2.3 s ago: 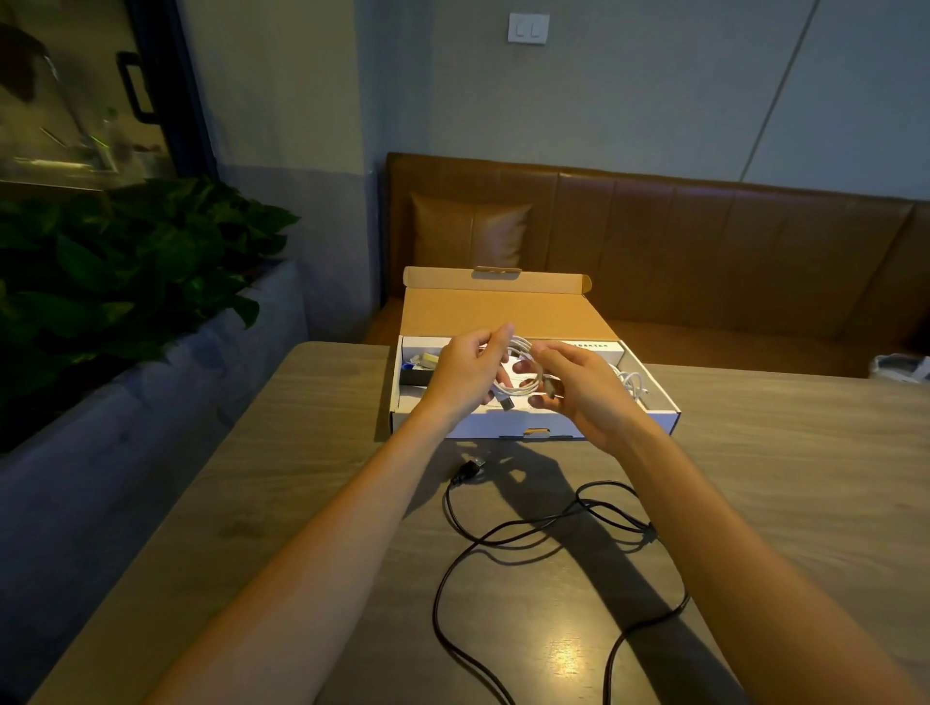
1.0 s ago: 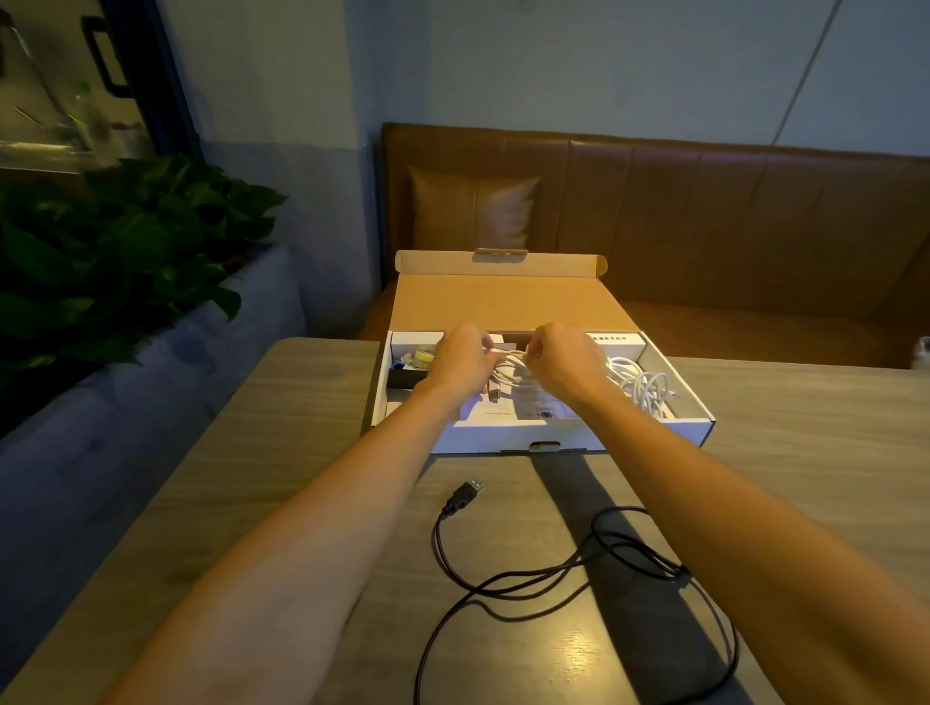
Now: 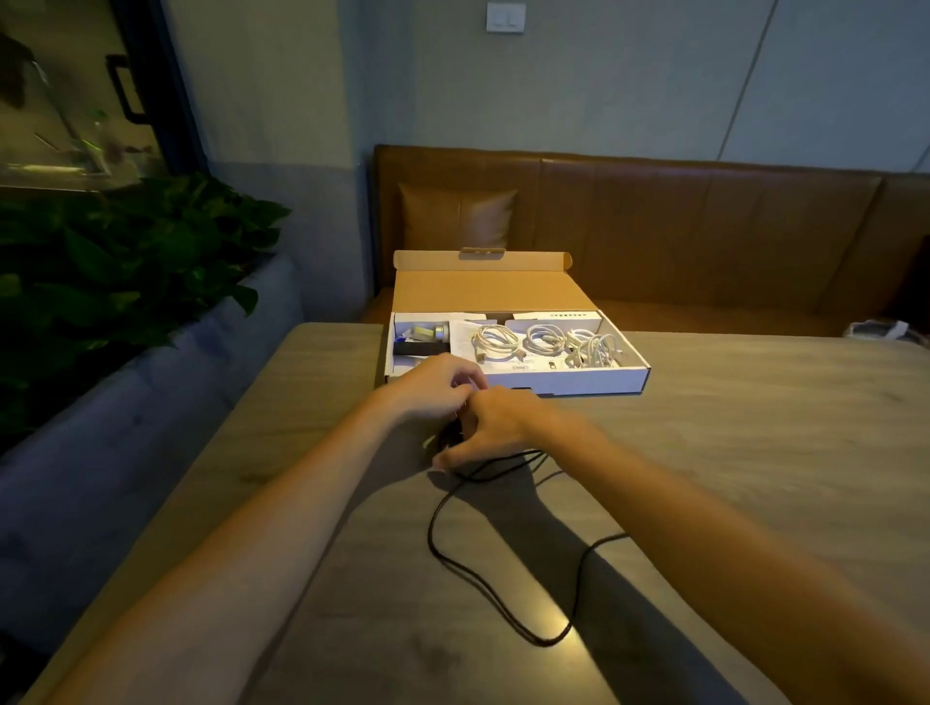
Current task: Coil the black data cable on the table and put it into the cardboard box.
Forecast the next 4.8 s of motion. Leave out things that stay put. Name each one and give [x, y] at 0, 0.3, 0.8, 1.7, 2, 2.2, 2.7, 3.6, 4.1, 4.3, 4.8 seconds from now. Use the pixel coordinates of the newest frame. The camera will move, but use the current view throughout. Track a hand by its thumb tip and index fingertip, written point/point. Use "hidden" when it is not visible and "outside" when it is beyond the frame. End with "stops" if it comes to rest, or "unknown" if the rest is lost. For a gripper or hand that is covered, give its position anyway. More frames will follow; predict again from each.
black data cable: [487, 477] [489, 471] [496, 469] [547, 456] [560, 457] [530, 464] [449, 362] [443, 364] [440, 350] [446, 368] [445, 362]
left hand: [470, 392]/[488, 397] [452, 395]/[451, 423] [441, 322]/[464, 313] [471, 346]/[485, 365] [453, 317]/[484, 318] [465, 328]/[483, 336] [447, 310]/[472, 313] [447, 330]/[464, 355] [444, 334]/[467, 328] [451, 339]/[467, 370] [441, 319]/[433, 349]
right hand: [441, 453]/[457, 434] [458, 401]/[462, 404] [467, 387]/[463, 407] [492, 376]/[481, 382] [485, 359]/[479, 381] [465, 381]/[463, 398] [453, 394]/[448, 415] [459, 344]/[456, 357] [445, 398]/[442, 405] [462, 350]/[456, 346] [468, 326]/[459, 331]

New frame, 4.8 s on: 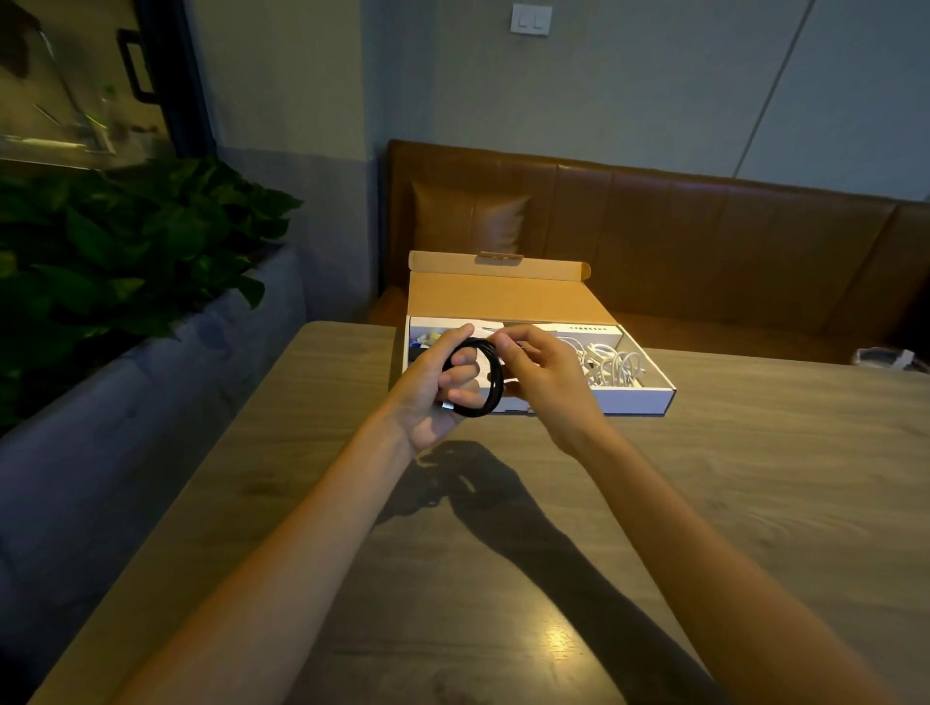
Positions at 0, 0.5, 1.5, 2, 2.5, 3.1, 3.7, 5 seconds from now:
black data cable: [474, 376] [470, 363] [483, 391] [489, 389] [492, 386] [517, 358] [527, 368] [530, 382]
left hand: [473, 330]/[464, 362] [462, 312]/[470, 350] [491, 337]/[495, 356] [495, 344]/[503, 352] [483, 347]/[496, 347] [511, 337]/[508, 319] [521, 360]/[512, 352] [437, 305]/[430, 299]
right hand: [500, 339]/[489, 343] [485, 357]/[491, 338] [506, 352]/[505, 345] [522, 351]/[524, 343] [507, 373]/[496, 364] [534, 335]/[536, 326] [533, 360]/[534, 353] [573, 312]/[569, 312]

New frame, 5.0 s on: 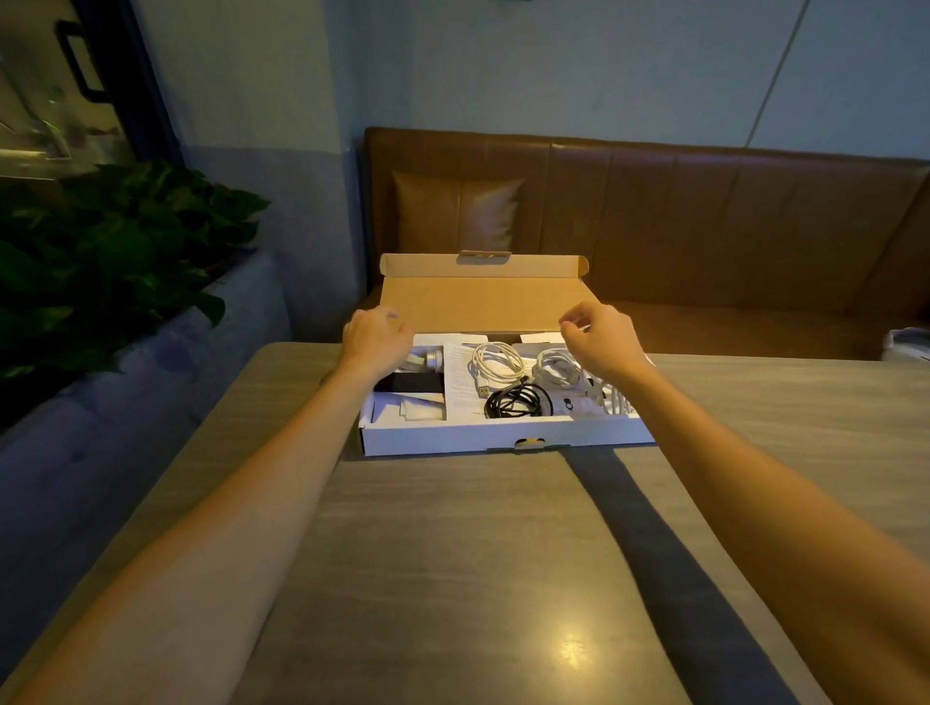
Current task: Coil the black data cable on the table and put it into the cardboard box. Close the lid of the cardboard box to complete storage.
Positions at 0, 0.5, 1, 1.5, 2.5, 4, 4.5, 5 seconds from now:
white cardboard box with hinged lid: [506, 372] [506, 369] [517, 359] [522, 359] [532, 369] [548, 434] [538, 426] [533, 434]
left hand: [406, 322]/[399, 313] [397, 296]/[398, 302] [365, 265]/[375, 283] [358, 263]/[381, 292] [419, 236]/[406, 216] [422, 395]/[430, 373] [392, 454]/[417, 409] [366, 457]/[358, 405]
right hand: [566, 322]/[562, 322] [586, 325]/[590, 331] [615, 315]/[617, 327] [647, 264]/[629, 299] [634, 239]/[655, 210] [706, 411]/[699, 390] [693, 455]/[681, 426] [693, 460]/[682, 440]

